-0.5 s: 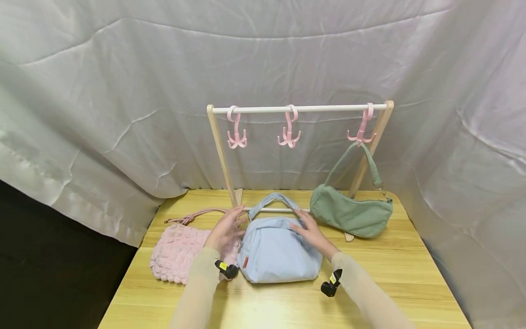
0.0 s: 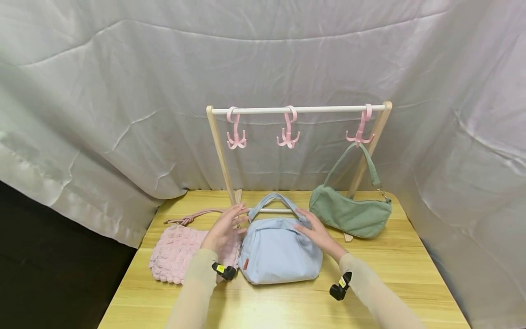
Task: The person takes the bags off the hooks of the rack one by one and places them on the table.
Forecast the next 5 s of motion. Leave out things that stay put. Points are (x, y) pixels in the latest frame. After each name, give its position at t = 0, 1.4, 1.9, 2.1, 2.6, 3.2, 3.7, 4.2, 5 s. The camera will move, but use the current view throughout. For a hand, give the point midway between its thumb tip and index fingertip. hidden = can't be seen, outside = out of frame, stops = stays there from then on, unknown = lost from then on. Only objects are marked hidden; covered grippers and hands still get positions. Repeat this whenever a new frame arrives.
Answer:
left hand: (246, 205) (265, 197) (278, 194) (283, 194) (293, 194) (301, 197) (306, 199) (308, 193) (320, 170)
right hand: (298, 217) (334, 188) (352, 158) (359, 144) (373, 110) (369, 108) (367, 110) (361, 111) (361, 112)

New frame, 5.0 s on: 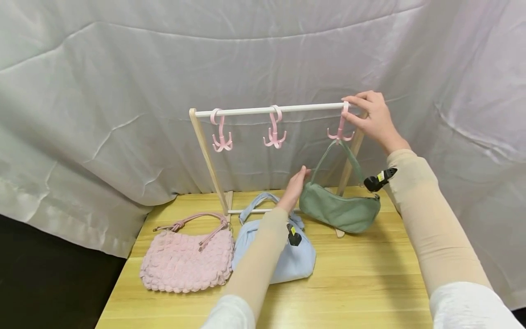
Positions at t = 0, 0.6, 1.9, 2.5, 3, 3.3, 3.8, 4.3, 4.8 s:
green shoulder bag: (339, 210) (339, 211) (338, 216) (328, 220) (316, 216) (315, 215) (311, 214) (307, 213) (304, 210)
left hand: (309, 168) (316, 170) (328, 176) (328, 173) (322, 171) (319, 170) (314, 165) (312, 159) (312, 155)

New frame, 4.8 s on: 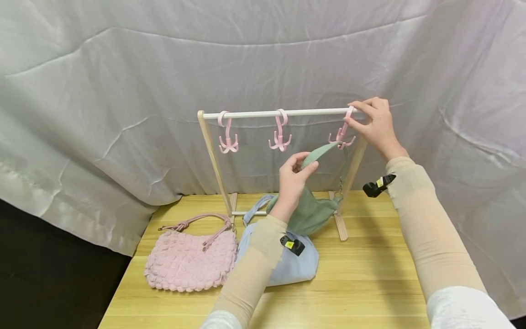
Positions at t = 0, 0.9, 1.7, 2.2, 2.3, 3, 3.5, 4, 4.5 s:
left hand: (316, 158) (322, 148) (322, 147) (319, 149) (318, 149) (315, 154) (315, 157) stops
right hand: (349, 114) (349, 113) (350, 113) (350, 113) (350, 113) (351, 111) (362, 114) (367, 137) (354, 165)

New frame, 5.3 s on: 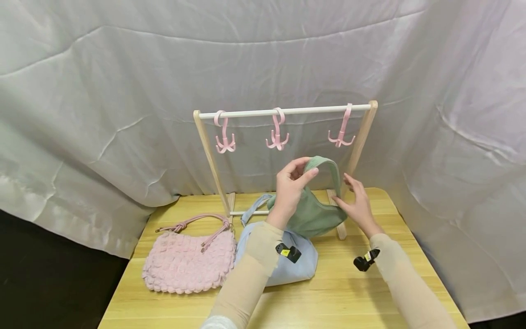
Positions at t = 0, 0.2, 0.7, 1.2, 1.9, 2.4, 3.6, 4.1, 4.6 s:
green shoulder bag: (311, 216) (315, 217) (320, 218) (327, 220) (334, 221) (342, 226) (359, 241) (368, 249) (371, 259)
left hand: (316, 164) (317, 167) (316, 171) (315, 175) (319, 185) (321, 190) (329, 206) (338, 216) (340, 225)
right hand: (341, 186) (348, 185) (372, 181) (382, 177) (388, 178) (396, 183) (418, 197) (426, 204) (426, 210)

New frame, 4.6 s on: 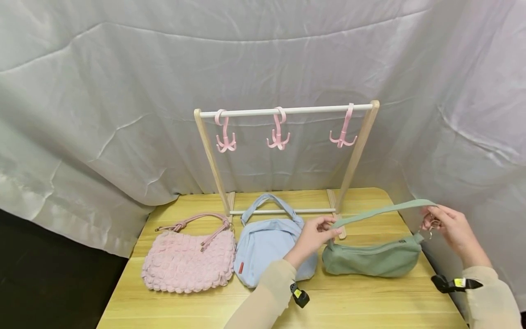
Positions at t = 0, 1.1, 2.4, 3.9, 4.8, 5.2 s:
green shoulder bag: (372, 259) (366, 251) (362, 250) (358, 257) stops
left hand: (341, 225) (330, 219) (325, 223) (319, 214) stops
right hand: (427, 211) (412, 208) (397, 210) (386, 207) (376, 211) (374, 213)

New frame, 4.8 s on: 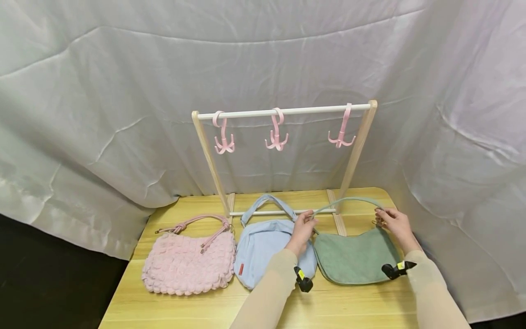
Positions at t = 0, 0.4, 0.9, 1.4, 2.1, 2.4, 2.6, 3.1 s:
right hand: (376, 211) (375, 213) (373, 214) (365, 216) (362, 219) stops

